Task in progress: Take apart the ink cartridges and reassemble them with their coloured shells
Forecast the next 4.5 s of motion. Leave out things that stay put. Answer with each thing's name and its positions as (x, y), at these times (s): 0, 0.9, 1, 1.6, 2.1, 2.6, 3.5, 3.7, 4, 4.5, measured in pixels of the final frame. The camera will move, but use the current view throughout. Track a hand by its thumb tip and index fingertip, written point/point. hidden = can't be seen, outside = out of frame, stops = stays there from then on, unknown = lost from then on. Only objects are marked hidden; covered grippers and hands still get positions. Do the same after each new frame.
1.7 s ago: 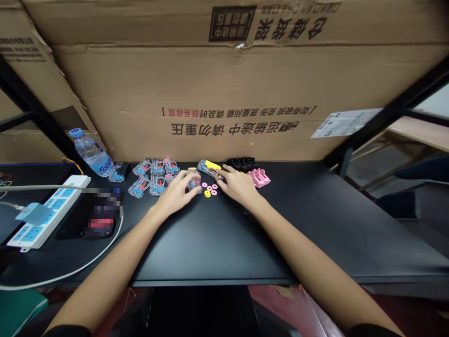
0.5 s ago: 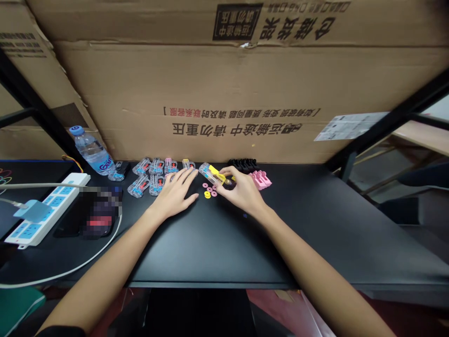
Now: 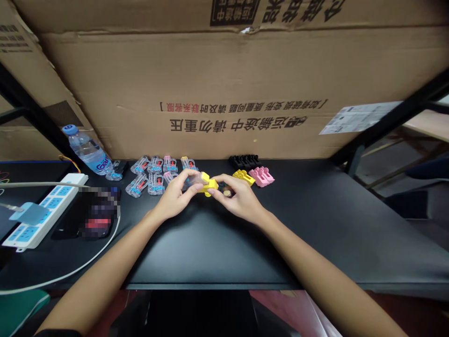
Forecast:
clear ink cartridge with yellow cap: (199, 181) (200, 203) (200, 203) (202, 204) (202, 205) (203, 203) (203, 202) (203, 203) (203, 202) (197, 193)
yellow cartridge shell: (210, 184) (218, 217) (218, 219) (220, 218) (220, 218) (221, 219) (220, 216) (220, 217) (220, 217) (212, 198)
left hand: (200, 181)/(199, 176) (213, 226)/(202, 209) (213, 226)/(202, 210) (215, 226)/(206, 211) (216, 228)/(205, 211) (217, 225)/(214, 209) (216, 225)/(205, 207) (216, 226)/(205, 208) (216, 225)/(206, 207) (214, 207)/(200, 195)
right hand: (209, 190)/(209, 185) (240, 185)/(253, 196) (240, 190)/(252, 197) (232, 204)/(246, 204) (237, 201)/(250, 200) (229, 197)/(243, 195) (230, 204)/(246, 206) (232, 204)/(247, 205) (225, 201)/(243, 206) (247, 156)/(249, 176)

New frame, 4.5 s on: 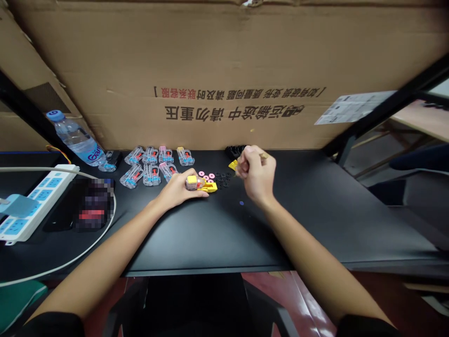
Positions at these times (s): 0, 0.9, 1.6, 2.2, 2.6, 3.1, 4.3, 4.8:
clear ink cartridge with yellow cap: (194, 183) (184, 169) (181, 163) (189, 167) (189, 168) (179, 164) (187, 170) (186, 175)
yellow cartridge shell: (209, 187) (199, 181) (196, 173) (195, 185) (197, 190) (207, 186) (232, 170) (239, 172)
left hand: (210, 196)/(197, 185) (199, 177)/(187, 170) (190, 163)/(187, 166) (196, 170)/(190, 174) (198, 172)/(185, 178) (189, 165)/(183, 161) (189, 172)/(187, 164) (183, 172)/(183, 167)
right hand: (245, 144)/(246, 164) (277, 134)/(265, 149) (272, 146)/(266, 144) (196, 185)/(198, 186) (196, 184)/(207, 195) (211, 180)/(220, 190) (218, 170)/(216, 168) (200, 188)/(192, 175)

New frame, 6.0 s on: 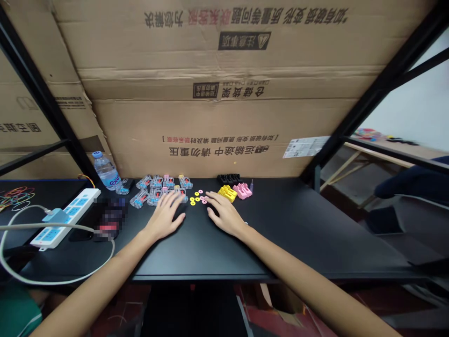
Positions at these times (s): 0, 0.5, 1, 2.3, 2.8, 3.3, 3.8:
left hand: (184, 216)/(188, 199) (191, 222)/(194, 210) (194, 224)/(194, 208) (197, 223)/(197, 207) stops
right hand: (210, 210)/(202, 201) (208, 219)/(199, 212) (203, 222)/(196, 210) (206, 219)/(200, 214) (206, 219)/(200, 213) (209, 218)/(204, 211) (204, 217)/(199, 208)

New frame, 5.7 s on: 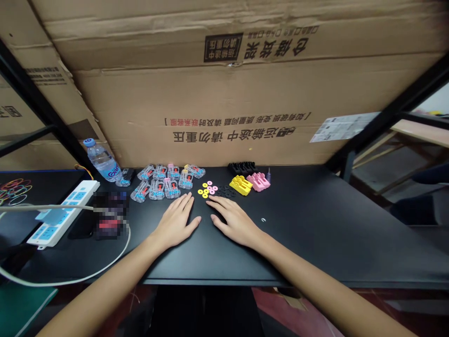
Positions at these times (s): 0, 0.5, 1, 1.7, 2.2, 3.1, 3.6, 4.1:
left hand: (199, 217)/(196, 198) (200, 216)/(196, 197) (200, 217)/(197, 198) (200, 216)/(198, 198) (200, 213)/(199, 198) (148, 178)/(172, 167) (197, 210)/(201, 194) (201, 220)/(204, 205)
right hand: (212, 215)/(205, 203) (212, 214)/(204, 202) (212, 213)/(204, 202) (211, 214)/(204, 202) (208, 215)/(203, 201) (231, 188)/(224, 170) (218, 203)/(208, 195) (209, 220)/(198, 212)

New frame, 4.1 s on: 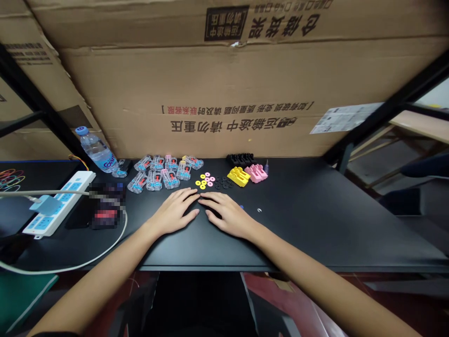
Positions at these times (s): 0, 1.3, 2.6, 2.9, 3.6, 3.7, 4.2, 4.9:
clear ink cartridge with yellow cap: (184, 171) (184, 171) (186, 186) (184, 186) (185, 187) (184, 187) (186, 188) (186, 190)
yellow cartridge shell: (237, 178) (237, 178) (194, 187) (187, 180) (189, 182) (190, 183) (195, 187) (195, 188)
left hand: (198, 211)/(201, 196) (185, 188)/(191, 181) (195, 188)/(195, 182) (191, 181)/(190, 179) (190, 182)/(190, 178) (191, 184)/(191, 180) (194, 189)/(193, 184) (195, 190)/(193, 186)
right hand: (207, 211)/(195, 203) (201, 192)/(198, 196) (202, 183)/(201, 187) (205, 187)/(203, 186) (205, 186)/(205, 191) (203, 185)/(204, 190) (199, 187)/(201, 192) (198, 187)/(202, 193)

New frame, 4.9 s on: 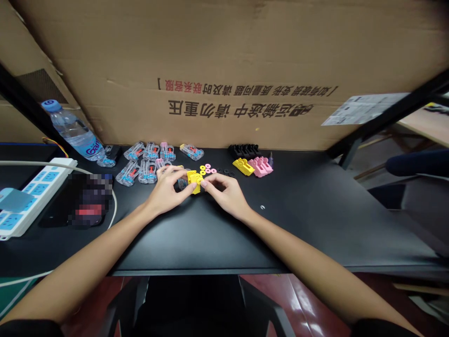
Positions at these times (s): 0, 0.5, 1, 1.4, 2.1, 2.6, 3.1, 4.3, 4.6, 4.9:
clear ink cartridge with yellow cap: (184, 183) (187, 185) (183, 180) (183, 181) (187, 180) (188, 178) (185, 183) (194, 188) (189, 175) (187, 175)
yellow cartridge shell: (195, 182) (198, 186) (185, 168) (194, 181) (196, 185) (199, 187) (198, 182) (222, 176) (220, 174) (217, 182)
left hand: (194, 184)/(192, 179) (195, 190)/(198, 182) (186, 174)/(184, 166) (189, 180)/(196, 179) (190, 184)/(200, 187) (192, 187)/(199, 191) (197, 189)/(197, 172) (196, 193)/(199, 186) (190, 172)/(186, 177) (189, 166)/(182, 174)
right hand: (199, 181)/(202, 187) (199, 188)/(202, 192) (201, 191)/(193, 186) (204, 186)/(199, 185) (201, 187)/(202, 185) (202, 190)/(205, 178) (207, 185)/(206, 176) (210, 181)/(225, 172) (212, 183)/(212, 181) (204, 188)/(203, 181)

